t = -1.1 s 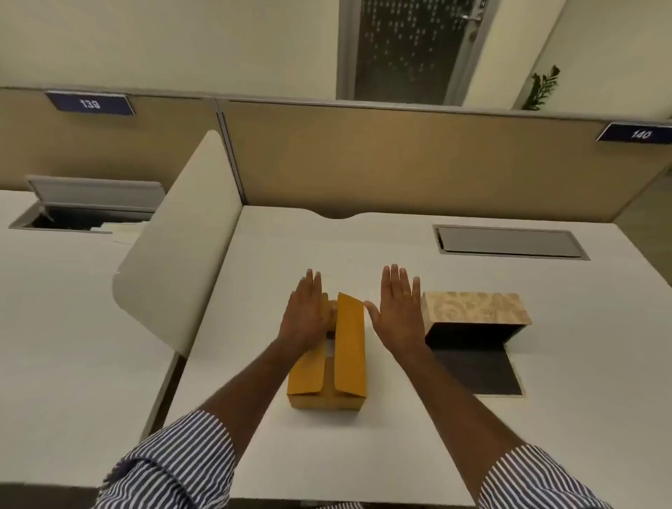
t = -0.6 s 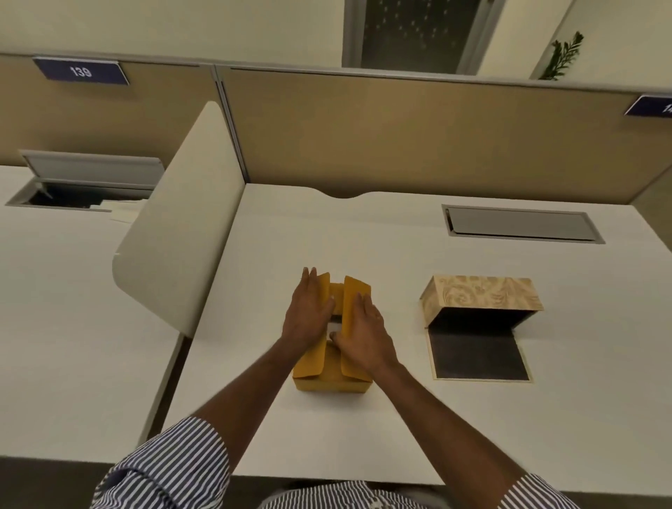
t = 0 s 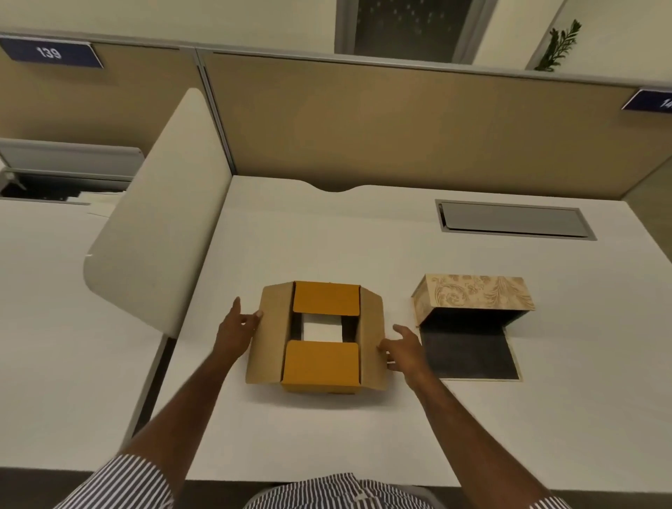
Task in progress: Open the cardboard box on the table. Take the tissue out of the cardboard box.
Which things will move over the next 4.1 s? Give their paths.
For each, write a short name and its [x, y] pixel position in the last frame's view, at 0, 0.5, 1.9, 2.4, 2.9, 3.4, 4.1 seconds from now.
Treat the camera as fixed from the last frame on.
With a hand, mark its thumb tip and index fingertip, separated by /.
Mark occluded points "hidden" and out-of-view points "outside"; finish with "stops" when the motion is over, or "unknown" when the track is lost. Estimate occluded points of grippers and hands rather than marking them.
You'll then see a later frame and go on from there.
stack of white tissues: [322, 329] [322, 329] [322, 329] [323, 335] [327, 334] [335, 325] [373, 291]
left hand: [260, 312]/[237, 300] [284, 283]/[271, 249] [324, 303]/[311, 290] [324, 333]/[306, 337] [332, 330]/[322, 342] [351, 331]/[326, 324] [390, 323]/[358, 274]
right hand: [380, 341]/[393, 325] [352, 337]/[345, 320] [339, 347]/[331, 346] [317, 291]/[326, 274] [320, 285]/[329, 268] [348, 252]/[342, 250] [395, 324]/[387, 276]

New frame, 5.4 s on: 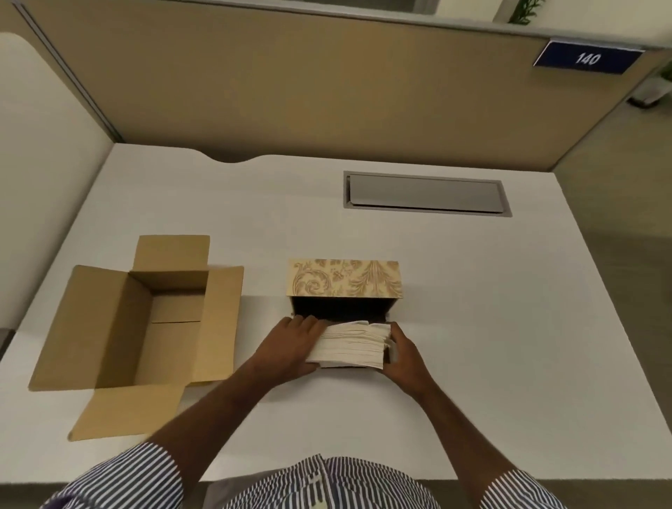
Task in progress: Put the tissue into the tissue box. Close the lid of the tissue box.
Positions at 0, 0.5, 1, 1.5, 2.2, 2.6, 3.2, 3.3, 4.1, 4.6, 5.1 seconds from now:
stack of white tissues: [349, 344] [340, 346] [344, 334] [342, 330] [344, 318] [343, 319] [346, 319] [346, 319] [343, 337] hidden hidden
beige floral tissue box: [344, 300] [344, 300] [344, 300] [344, 300] [344, 300] [344, 300] [344, 300] [343, 296] [341, 317] [343, 333] [345, 337]
left hand: [320, 368]/[327, 324] [299, 363]/[302, 325] [310, 354]/[296, 314] [304, 326]/[284, 307] [308, 313]/[285, 301] [308, 309]/[284, 304] [327, 350]/[322, 311] [342, 358]/[332, 313] [343, 395]/[339, 351] [307, 399]/[312, 386] [313, 361]/[303, 323]
right hand: [363, 363]/[370, 328] [360, 364]/[374, 325] [372, 362]/[380, 324] [380, 323]/[383, 316] [381, 311]/[397, 305] [378, 311]/[395, 308] [414, 272]/[406, 281] [402, 253]/[393, 277] [389, 287]/[381, 291] [386, 352]/[388, 331] [383, 363]/[406, 339]

